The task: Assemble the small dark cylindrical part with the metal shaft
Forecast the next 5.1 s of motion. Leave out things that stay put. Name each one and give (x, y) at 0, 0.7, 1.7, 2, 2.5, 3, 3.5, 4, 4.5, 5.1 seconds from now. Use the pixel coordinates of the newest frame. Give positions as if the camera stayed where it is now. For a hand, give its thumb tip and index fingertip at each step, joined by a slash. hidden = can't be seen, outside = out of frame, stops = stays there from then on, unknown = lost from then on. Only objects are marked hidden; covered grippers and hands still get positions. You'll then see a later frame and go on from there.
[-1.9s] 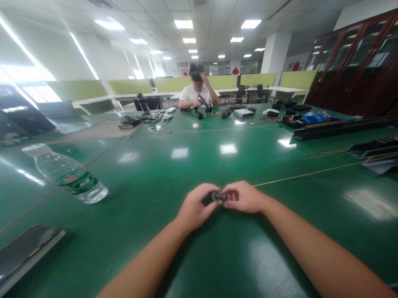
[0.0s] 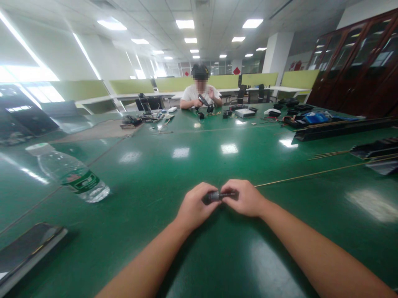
small dark cylindrical part with metal shaft: (215, 196) (214, 197) (213, 197) (213, 196) (213, 196) (211, 195) (210, 193) (208, 193) stops
left hand: (219, 200)/(218, 194) (218, 200)/(219, 195) (217, 200)/(217, 193) (217, 200)/(217, 194) (216, 199)/(216, 193) (215, 199)/(215, 192) (213, 198)/(213, 191) (212, 197)/(212, 190) stops

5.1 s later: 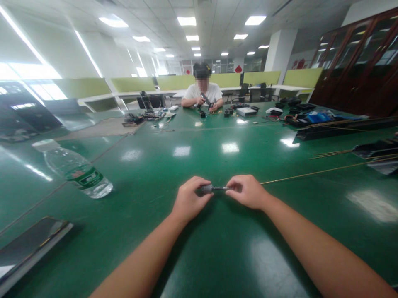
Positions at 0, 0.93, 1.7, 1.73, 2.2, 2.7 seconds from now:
small dark cylindrical part with metal shaft: (207, 190) (199, 182) (111, 214) (110, 216) (83, 246) (37, 297)
left hand: (211, 193)/(211, 186) (207, 185)/(201, 177) (135, 208)/(127, 202) unknown

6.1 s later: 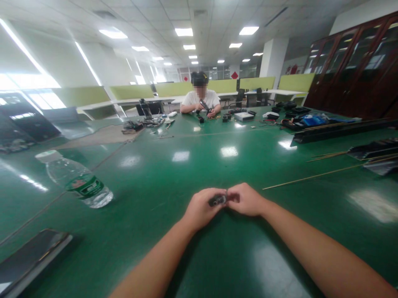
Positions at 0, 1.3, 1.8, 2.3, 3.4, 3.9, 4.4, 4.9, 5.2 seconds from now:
left hand: (224, 204)/(226, 194) (223, 204)/(224, 197) (217, 199)/(221, 192) (218, 201)/(222, 193) (221, 201)/(221, 193) (221, 201)/(221, 194) (219, 201)/(221, 194) stops
right hand: (228, 204)/(228, 206) (225, 201)/(226, 201) (228, 201)/(221, 197) (232, 198)/(224, 193) (228, 200)/(222, 194) (227, 201)/(223, 199) stops

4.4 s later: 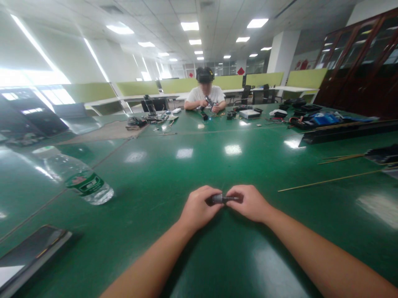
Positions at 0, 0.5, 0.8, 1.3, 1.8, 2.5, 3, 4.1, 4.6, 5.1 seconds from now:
small dark cylindrical part with metal shaft: (217, 199) (216, 198) (216, 198) (213, 196) (213, 195) (210, 192) (209, 192) (149, 207) (111, 243) outside
left hand: (221, 203)/(223, 196) (220, 203)/(222, 195) (220, 202)/(222, 195) (218, 199)/(220, 192) (218, 198)/(219, 191) (214, 197)/(215, 189) (212, 196)/(213, 188) (167, 207)/(153, 186) unknown

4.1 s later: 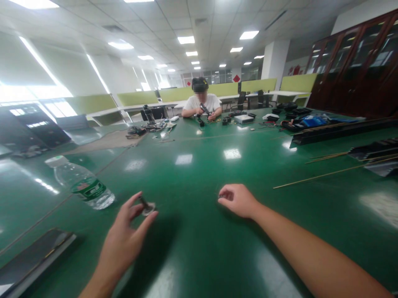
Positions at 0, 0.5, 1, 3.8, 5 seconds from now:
small dark cylindrical part with metal shaft: (147, 208) (114, 237) outside hidden (211, 198)
right hand: (220, 201)/(219, 198) (219, 203)/(218, 201) (217, 207)/(217, 205) (218, 208)/(218, 209) (219, 213)/(223, 212)

